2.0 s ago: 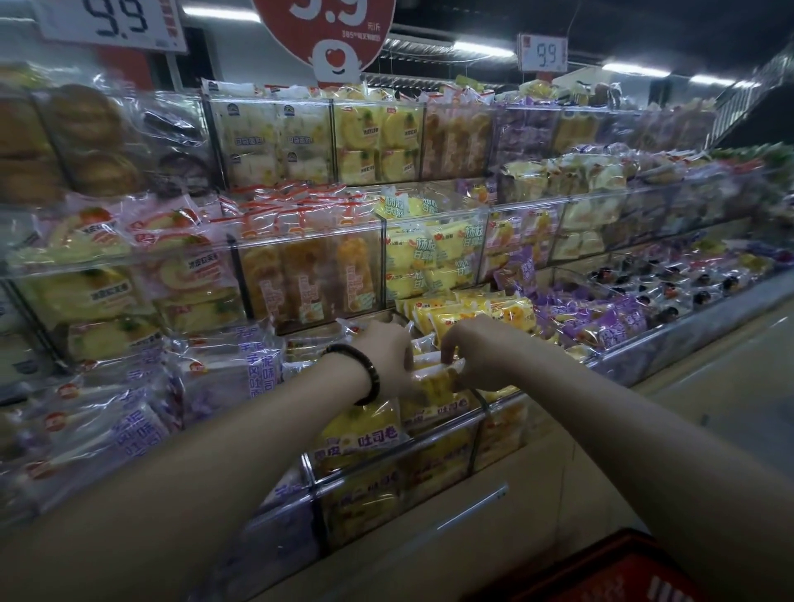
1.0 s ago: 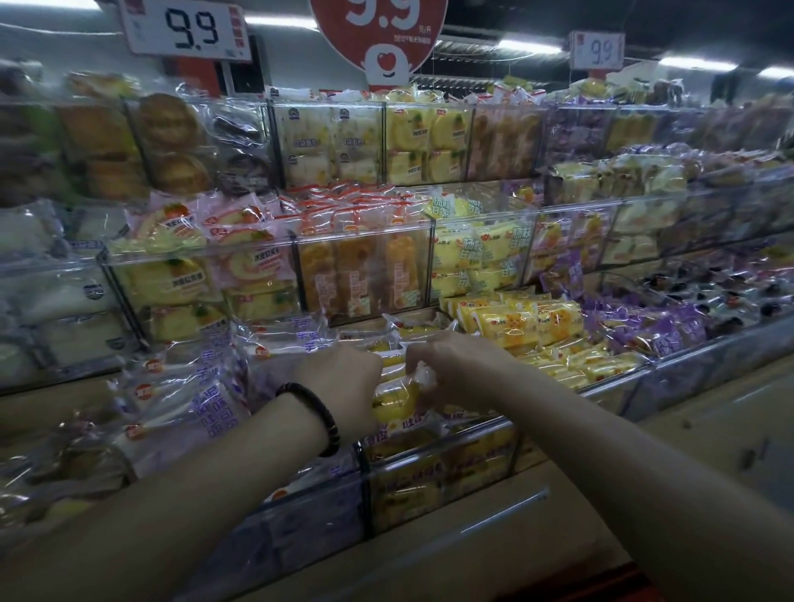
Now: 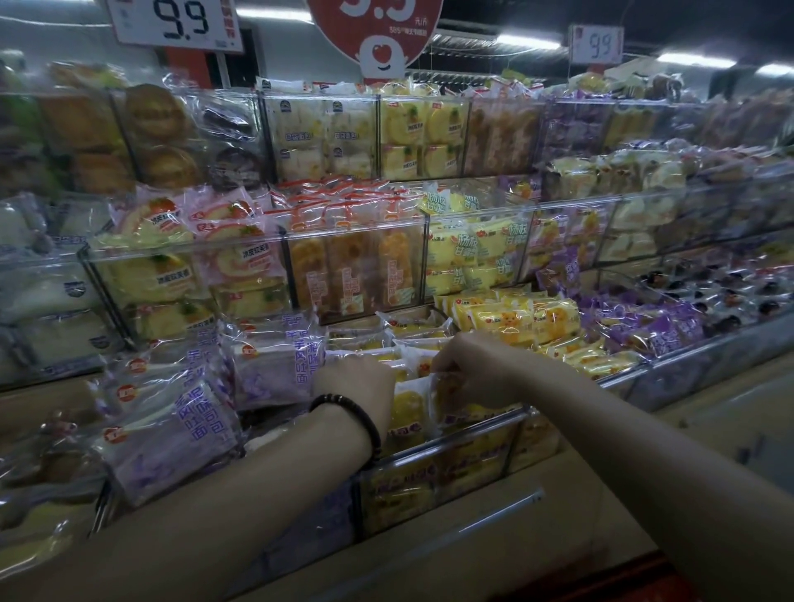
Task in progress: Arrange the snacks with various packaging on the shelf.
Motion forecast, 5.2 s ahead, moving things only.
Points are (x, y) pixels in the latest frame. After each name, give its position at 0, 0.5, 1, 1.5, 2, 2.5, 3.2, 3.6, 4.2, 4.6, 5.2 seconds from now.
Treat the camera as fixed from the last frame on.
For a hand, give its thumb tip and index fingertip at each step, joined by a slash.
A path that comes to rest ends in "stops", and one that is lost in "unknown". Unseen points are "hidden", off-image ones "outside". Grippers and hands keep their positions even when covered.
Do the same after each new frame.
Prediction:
yellow toast roll packet: (412, 407) (429, 402) (430, 405) (476, 394) (459, 391) (466, 394) stops
left hand: (353, 394)/(363, 386) (388, 404)/(396, 378) (396, 401)/(396, 382) (458, 409)/(441, 366) (447, 396)/(428, 370) (467, 373)/(439, 354) (512, 299)/(492, 287) (501, 297)/(476, 297) (492, 294)/(473, 308) (487, 297)/(476, 311) (531, 290)/(509, 280)
right hand: (445, 404)/(439, 397) (418, 400)/(445, 391) (429, 403)/(431, 383) (509, 398)/(489, 363) (492, 376)/(476, 357) (535, 371)/(531, 342) (566, 309)/(554, 298) (519, 277)/(505, 274) (495, 295)/(487, 292) (511, 278)/(504, 275) (529, 300)/(520, 296)

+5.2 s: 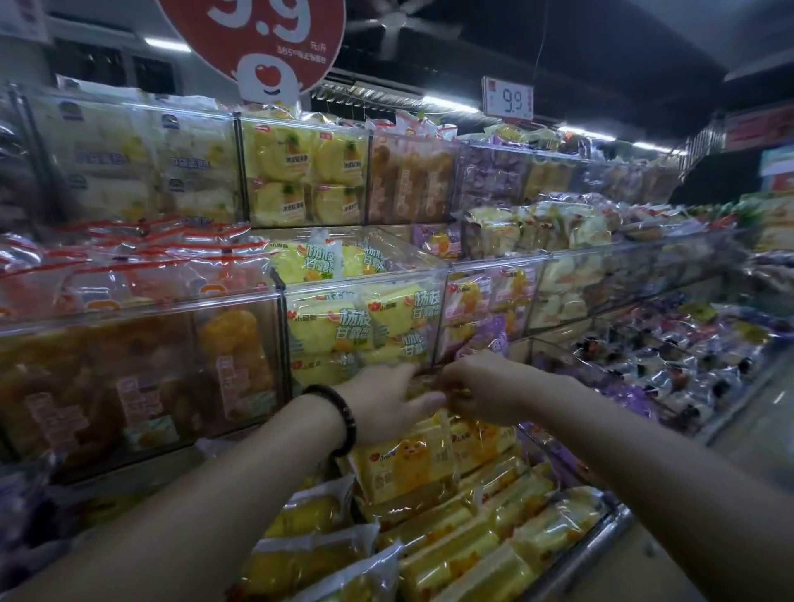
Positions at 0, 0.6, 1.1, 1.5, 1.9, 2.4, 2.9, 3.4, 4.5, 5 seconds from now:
left hand: (444, 394)/(418, 370) (435, 419)/(403, 373) (451, 417)/(421, 392) (413, 480)/(409, 419) (413, 466)/(411, 416) (399, 473)/(417, 414) (425, 495)/(409, 419) (638, 451)/(586, 419) (607, 430)/(579, 409) (588, 463)/(560, 439)
right hand: (446, 401)/(434, 392) (464, 404)/(454, 395) (482, 442)/(457, 412) (472, 430)/(453, 403) (471, 438)/(446, 402) (474, 430)/(457, 406) (505, 420)/(490, 383) (680, 416)/(666, 408) (597, 442)/(583, 428) (612, 462)/(584, 438)

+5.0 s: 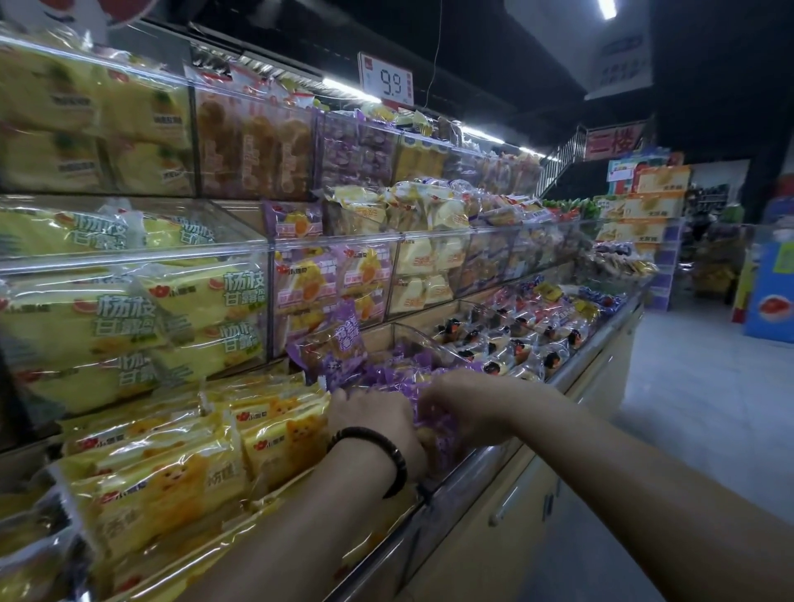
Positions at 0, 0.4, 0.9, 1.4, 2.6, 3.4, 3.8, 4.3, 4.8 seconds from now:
purple-wrapped pastry packet: (328, 346) (328, 346) (328, 346) (328, 346) (318, 350) (434, 313) (437, 390) (443, 405) (427, 440)
left hand: (418, 449)/(396, 427) (431, 447)/(391, 428) (431, 452)/(388, 417) (424, 430)/(425, 401) (424, 427)/(401, 403) (444, 425)/(413, 421) (408, 433)/(400, 428) (400, 416)/(399, 425) (398, 412)/(412, 407)
right hand: (445, 445)/(421, 422) (431, 445)/(409, 426) (436, 427)/(410, 387) (476, 411)/(459, 388) (337, 349)/(315, 313) (451, 327)/(444, 294) (461, 394)/(428, 355) (465, 408)/(430, 372) (437, 464)/(414, 443)

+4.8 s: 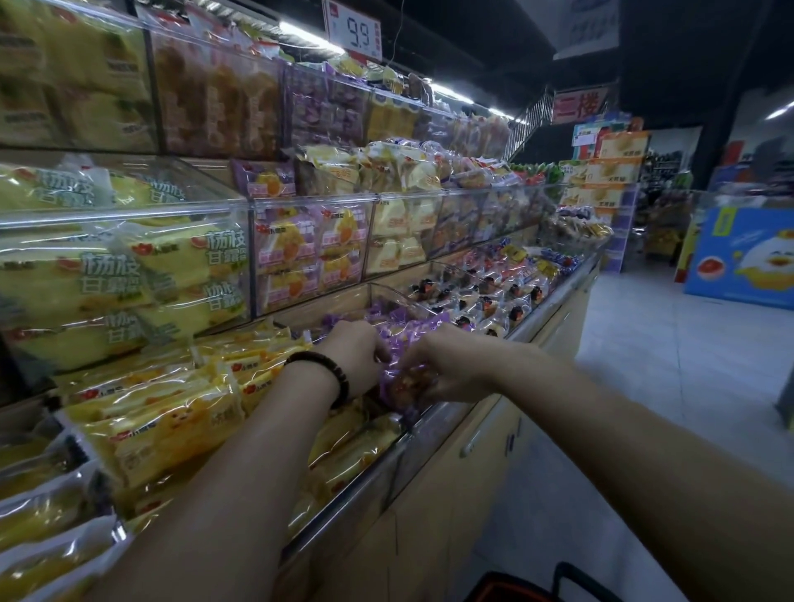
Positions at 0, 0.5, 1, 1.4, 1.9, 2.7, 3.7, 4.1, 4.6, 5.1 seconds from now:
purple-wrapped pastry packet: hidden hidden hidden hidden hidden hidden (454, 351) (425, 348) (433, 350) (436, 349)
left hand: (380, 360)/(392, 357) (383, 379)/(374, 372) (364, 331)/(363, 331) (330, 344)/(330, 349) (331, 342)/(324, 346) (330, 348)/(342, 349) (333, 350)/(340, 351) (394, 337)/(391, 339) (416, 366)/(405, 363) (412, 368)/(395, 365)
right hand: (416, 401)/(395, 386) (412, 392)/(405, 383) (412, 382)/(409, 380) (385, 326)/(368, 322) (366, 335)/(357, 336) (388, 327)/(371, 323) (398, 300)/(403, 315) (417, 342)/(412, 348) (453, 349)/(436, 349) (461, 348)/(443, 335)

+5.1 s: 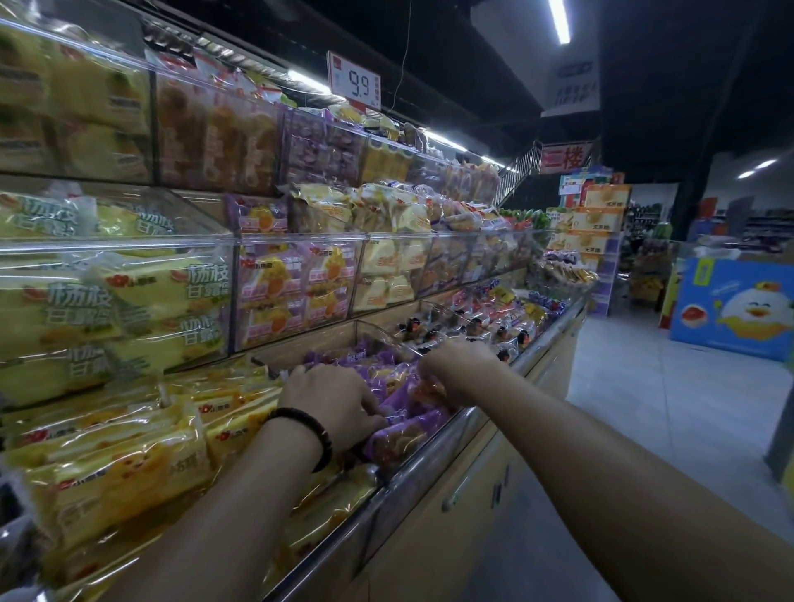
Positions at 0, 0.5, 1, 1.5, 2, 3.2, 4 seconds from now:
left hand: (393, 413)/(376, 409) (394, 410)/(378, 410) (394, 412)/(384, 406) (391, 408)/(405, 392) (395, 410)/(404, 392) (394, 409)/(407, 390) (401, 386)/(401, 386)
right hand: (445, 392)/(427, 378) (425, 392)/(406, 365) (417, 407)/(418, 403) (416, 371)/(385, 350) (417, 372)/(411, 377) (416, 387)/(404, 375) (460, 396)/(449, 375)

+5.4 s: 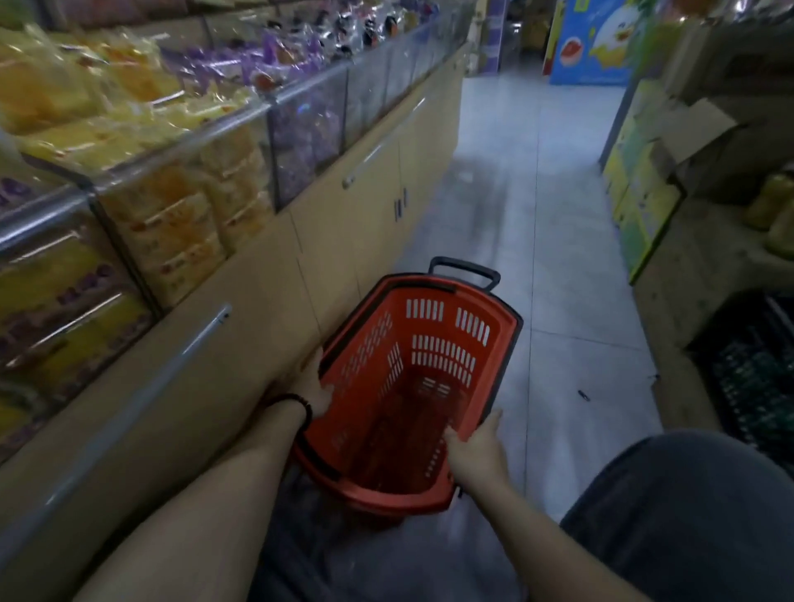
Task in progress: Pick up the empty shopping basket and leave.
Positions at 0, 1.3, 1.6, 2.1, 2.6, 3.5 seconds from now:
red shopping basket: (409, 387) (488, 250) (498, 225) (507, 191) (518, 157) (530, 117)
left hand: (333, 382)/(313, 343) (430, 256)/(416, 237) (447, 227)/(433, 213) (464, 204)/(450, 185) (479, 169)/(467, 155) (499, 129)/(489, 119)
right hand: (446, 426)/(505, 411) (536, 273)/(560, 251) (539, 248)/(562, 228) (545, 211)/(566, 192) (549, 174)/(567, 157) (555, 126)/(569, 115)

